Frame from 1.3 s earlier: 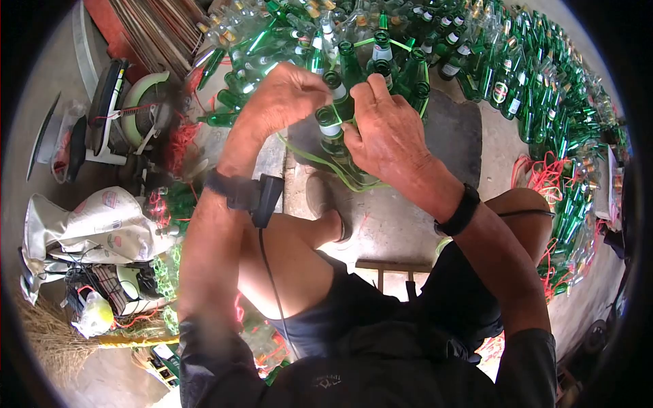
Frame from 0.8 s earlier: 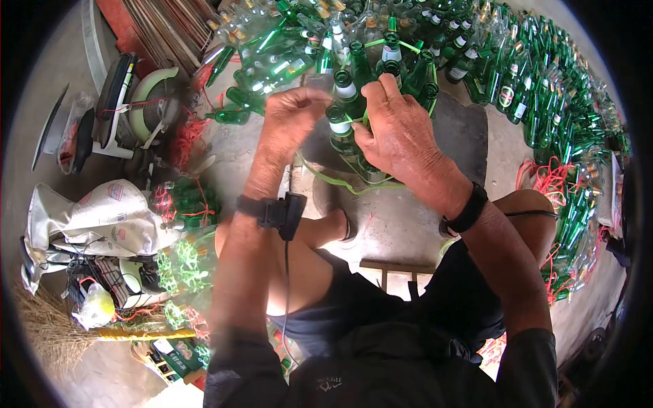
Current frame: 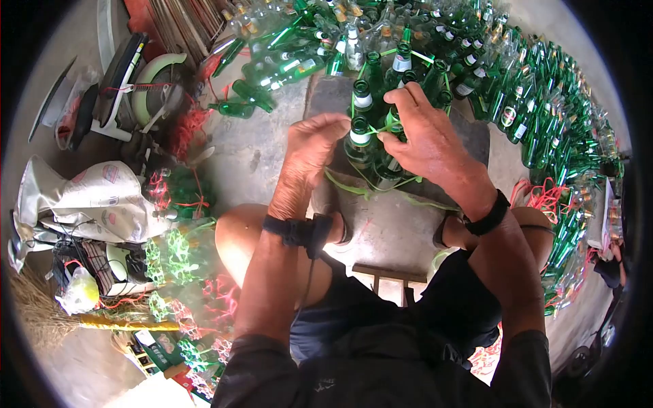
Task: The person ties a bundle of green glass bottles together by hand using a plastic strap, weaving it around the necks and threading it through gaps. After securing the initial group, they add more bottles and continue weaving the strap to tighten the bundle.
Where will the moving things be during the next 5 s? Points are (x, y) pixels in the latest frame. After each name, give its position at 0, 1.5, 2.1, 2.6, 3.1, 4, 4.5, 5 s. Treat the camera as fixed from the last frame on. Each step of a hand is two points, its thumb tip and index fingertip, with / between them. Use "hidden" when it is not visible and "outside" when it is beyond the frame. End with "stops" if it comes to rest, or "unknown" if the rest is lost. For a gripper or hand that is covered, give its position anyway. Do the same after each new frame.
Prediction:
light green plastic strap: (373, 130) (375, 123) (377, 124) (391, 126) (396, 125) (400, 122) (397, 121) (386, 119)
left hand: (346, 125)/(348, 122) (378, 132)/(378, 127) (378, 128)/(382, 132) (381, 124)/(387, 122) (383, 123)/(389, 125) (380, 126)/(389, 126) (368, 123)/(368, 122) (365, 115)/(361, 101)
right hand: (389, 131)/(392, 98) (402, 124)/(385, 126) (408, 124)/(390, 128) (416, 120)/(427, 116) (427, 120)/(446, 113) (435, 102)/(441, 104) (439, 105)/(442, 107) (393, 130)/(416, 111)

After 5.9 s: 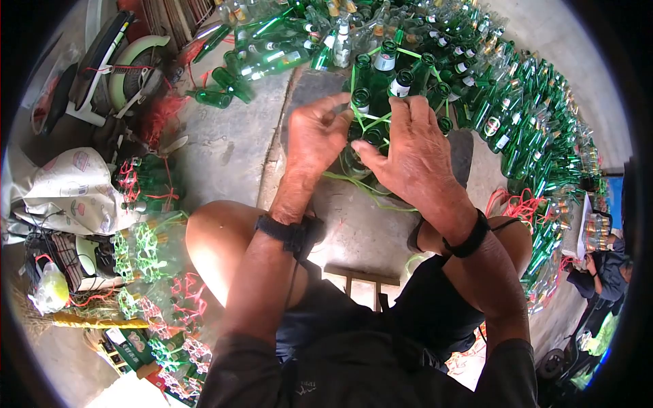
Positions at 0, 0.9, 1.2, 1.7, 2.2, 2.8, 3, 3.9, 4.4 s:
light green plastic strap: (369, 119) (356, 109) (355, 110) (358, 110) (360, 117) (374, 113) stops
left hand: (346, 115)/(349, 99) (348, 109)/(352, 97) (342, 109)/(349, 98) (343, 106)/(346, 98) (361, 94)/(368, 89) (375, 85)/(372, 83) (377, 88)/(372, 84) (375, 87)/(375, 89) (365, 82)/(367, 86)
right hand: (369, 147)/(396, 104) (367, 122)/(378, 107) (369, 120)/(379, 108) (369, 118)/(376, 108) (366, 119)/(373, 105) (356, 127)/(389, 92) (355, 127)/(389, 89) (369, 139)/(406, 85) (369, 139)/(406, 84)

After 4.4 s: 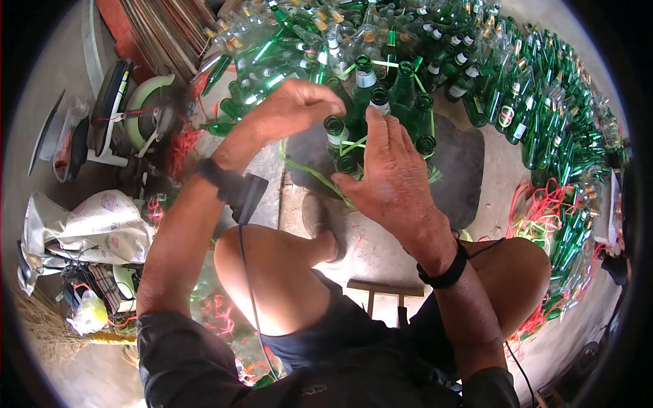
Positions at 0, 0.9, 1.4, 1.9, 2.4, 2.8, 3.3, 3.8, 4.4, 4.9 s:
bundle of green glass bottles: (377, 126) (377, 126) (377, 126) (377, 126) (382, 136) (395, 131) (395, 139) stops
light green plastic strap: (352, 145) (355, 141) (365, 139) (366, 139) (369, 149) (369, 160) (382, 176) (383, 178) (399, 183) (399, 180)
left hand: (337, 111)/(342, 114) (328, 114)/(327, 113) (327, 111)/(329, 117) (327, 114)/(330, 115) (336, 127)/(337, 134) (384, 165)/(392, 174) (400, 182)/(406, 186) (401, 183)/(410, 184) (414, 189)/(421, 183) (413, 191)/(417, 185)
right hand: (346, 172)/(374, 107) (376, 165)/(388, 117) (485, 169)/(507, 156) (383, 202)/(417, 199) (400, 183)/(428, 182) (453, 145)/(462, 128) (465, 136)/(473, 130) (463, 130)/(472, 129) (468, 120)/(473, 118) (441, 148)/(432, 145)

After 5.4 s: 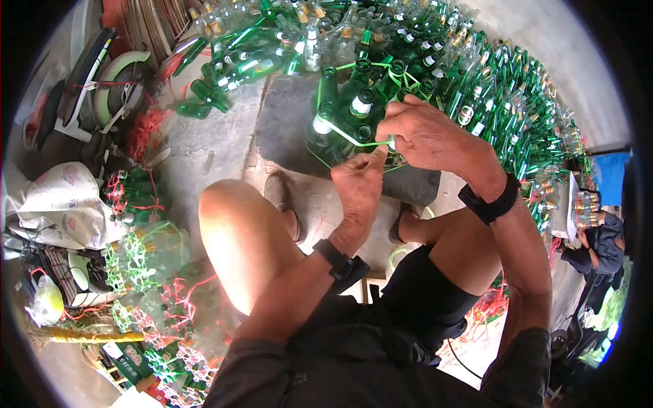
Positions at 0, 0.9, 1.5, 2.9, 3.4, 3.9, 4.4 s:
left hand: (382, 151)/(384, 165) (377, 150)/(380, 171) (382, 149)/(387, 169) (382, 146)/(396, 154) stops
right hand: (399, 140)/(391, 142) (397, 139)/(398, 138) (407, 114)/(410, 115) (376, 83)/(375, 80) (375, 84)/(372, 80) (371, 80)/(362, 82) (366, 78)/(364, 78)

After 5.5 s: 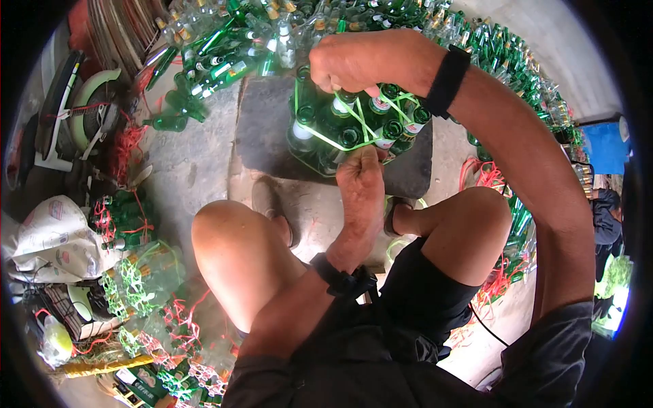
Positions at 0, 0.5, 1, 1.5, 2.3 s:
light green plastic strap: (365, 141) (358, 144) (353, 145) (356, 142) (352, 146)
left hand: (370, 150)/(385, 162) (363, 159)/(375, 162) (355, 158)/(366, 163) (352, 152)/(359, 158) (351, 164)/(358, 173)
right hand: (347, 80)/(338, 89) (349, 80)/(337, 88) (374, 132)/(350, 93) (377, 131)/(362, 94) (370, 129)/(357, 85)

